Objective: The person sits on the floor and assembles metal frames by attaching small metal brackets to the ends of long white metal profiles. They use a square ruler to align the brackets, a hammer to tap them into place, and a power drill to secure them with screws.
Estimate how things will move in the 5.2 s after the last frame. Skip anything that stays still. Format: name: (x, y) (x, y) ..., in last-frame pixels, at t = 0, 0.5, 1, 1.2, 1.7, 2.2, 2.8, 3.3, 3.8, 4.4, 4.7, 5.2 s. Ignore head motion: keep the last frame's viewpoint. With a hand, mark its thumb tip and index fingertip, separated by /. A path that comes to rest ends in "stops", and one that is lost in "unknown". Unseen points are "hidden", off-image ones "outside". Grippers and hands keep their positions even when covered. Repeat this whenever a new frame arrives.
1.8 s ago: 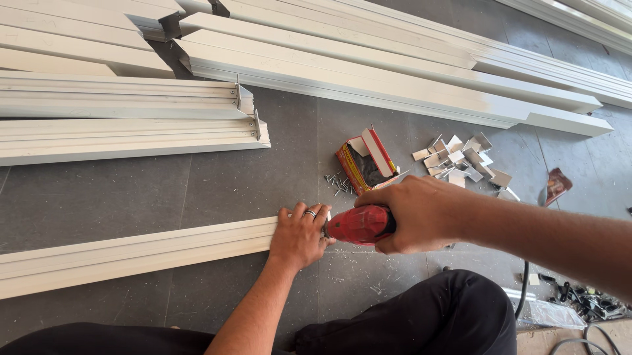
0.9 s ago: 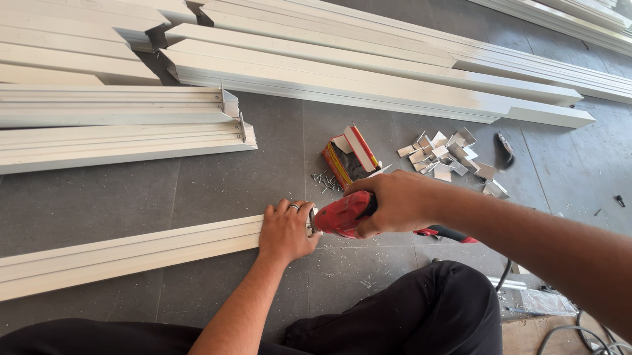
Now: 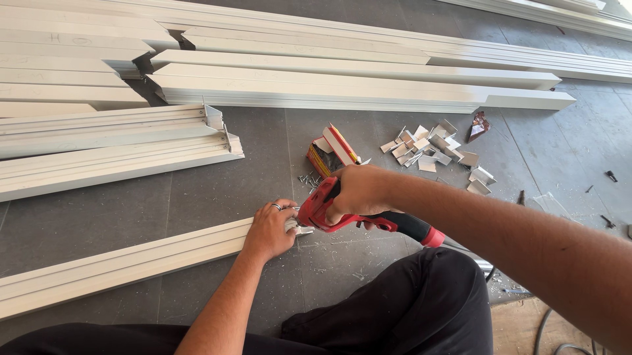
red power drill: (341, 209) (345, 210) (365, 215) (397, 257) (417, 348) (400, 310) stops
left hand: (295, 233)/(296, 217) (294, 230)/(297, 219) (297, 229)/(297, 224) (297, 226)/(294, 221) (296, 219)/(284, 217) (299, 224)/(288, 216) (289, 210)/(273, 225) (290, 255)/(278, 213) stops
right hand: (334, 222)/(331, 201) (337, 226)/(333, 202) (361, 236)/(354, 199) (420, 293)/(401, 240) outside/(446, 322) (446, 309)/(436, 276) (326, 227)/(325, 215) (307, 238)/(312, 219) (316, 224)/(319, 215) (303, 224)/(306, 226) (296, 226)/(300, 230) (297, 230)/(295, 225)

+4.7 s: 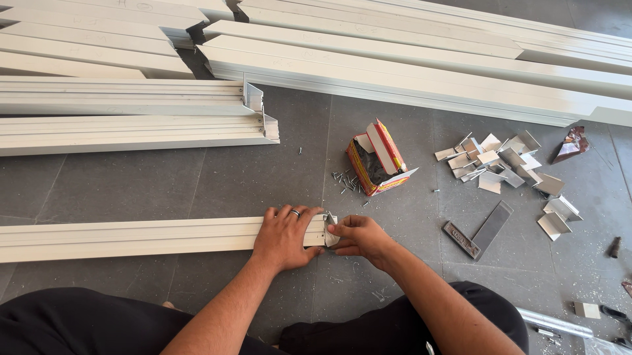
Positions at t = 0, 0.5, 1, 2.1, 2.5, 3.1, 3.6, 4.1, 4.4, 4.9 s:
left hand: (319, 255)/(316, 209) (321, 256)/(316, 210) (322, 257)/(318, 211) (326, 256)/(316, 212) (324, 254)/(320, 214) (330, 253)/(321, 212) (331, 250)/(320, 212) stops
right hand: (330, 228)/(334, 231) (330, 233)/(331, 226) (326, 230)/(326, 233) (329, 213)/(319, 233) (338, 207)/(318, 232) (337, 206)/(316, 228) (338, 205)/(315, 230) (339, 203)/(317, 229) (338, 202)/(318, 229) (338, 207)/(337, 221)

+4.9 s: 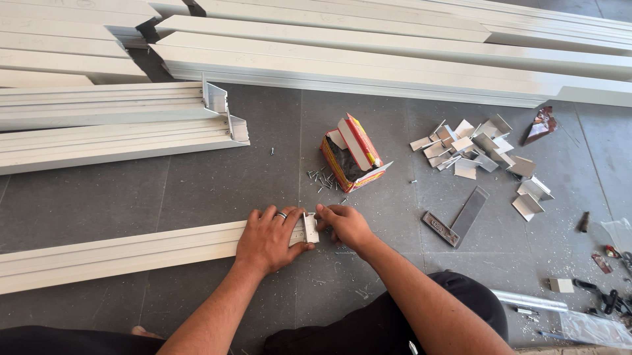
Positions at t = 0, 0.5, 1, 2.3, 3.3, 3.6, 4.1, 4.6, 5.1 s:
small metal angle bracket: (466, 169) (466, 169) (466, 169) (445, 183) (314, 220) (318, 213) (321, 226) stops
right hand: (319, 207)/(319, 220) (423, 209)/(437, 198) (412, 216)/(427, 200) (440, 192)/(444, 179) (309, 223)/(317, 230) (323, 223)/(327, 220) (332, 215)/(325, 211) (324, 225)/(320, 211) (321, 224)/(318, 213)

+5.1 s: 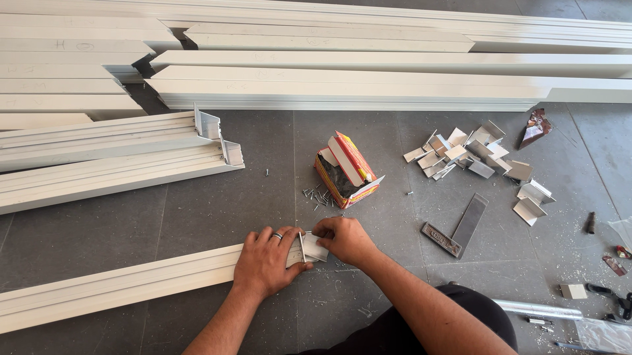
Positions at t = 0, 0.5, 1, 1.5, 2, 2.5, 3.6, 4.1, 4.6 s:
dark metal square ruler: (459, 232) (459, 232) (459, 232) (459, 227) (462, 192) (328, 246) stops
right hand: (320, 244)/(316, 233) (319, 256)/(313, 236) (319, 261)/(307, 239) (434, 225)/(474, 237) (443, 189)/(447, 189) (332, 250)/(334, 240) (333, 253)/(323, 245) (329, 251)/(322, 243) (335, 254)/(328, 256)

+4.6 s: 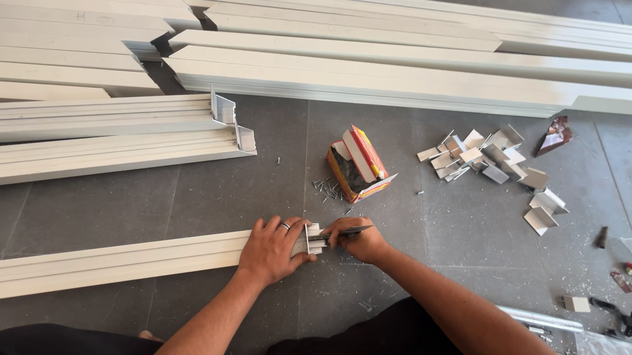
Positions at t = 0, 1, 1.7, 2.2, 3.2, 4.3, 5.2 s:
metal-handled hammer: (535, 318) (535, 318) (535, 318) (535, 318) (535, 318) (522, 306) (383, 300)
left hand: (316, 261)/(303, 223) (313, 261)/(307, 217) (296, 267)/(291, 213) (296, 269)/(293, 224) (303, 268)/(306, 224) stops
right hand: (341, 244)/(334, 245) (336, 243)/(331, 233) (361, 248)/(364, 217) (375, 264)/(378, 241) (317, 275)/(307, 252) (495, 306)/(506, 292) (363, 264)/(352, 275)

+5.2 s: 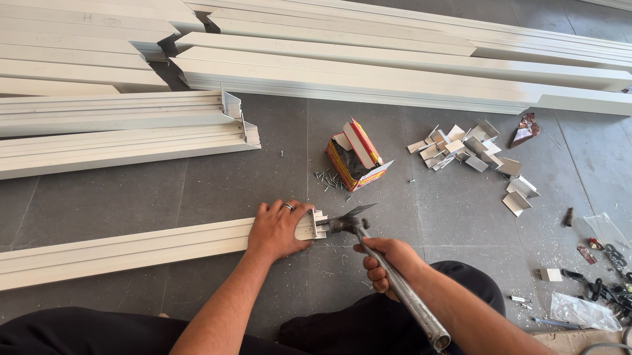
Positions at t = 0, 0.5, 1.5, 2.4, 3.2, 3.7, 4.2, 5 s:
metal-handled hammer: (387, 271) (373, 273) (365, 248) (334, 263) (347, 281) (373, 311) (362, 284) (450, 225)
left hand: (309, 249)/(309, 206) (309, 249)/(307, 206) (306, 249)/(299, 203) (306, 249)/(299, 204) (306, 250)/(300, 204) (314, 250)/(306, 206) (312, 250)/(305, 209) (311, 228)/(296, 194)
right hand: (367, 241)/(356, 252) (353, 245)/(342, 256) (346, 217)/(348, 210) (322, 247)/(338, 214) (336, 272)/(350, 254) (363, 290)/(356, 301) (352, 253)/(347, 269) (445, 216)/(442, 214)

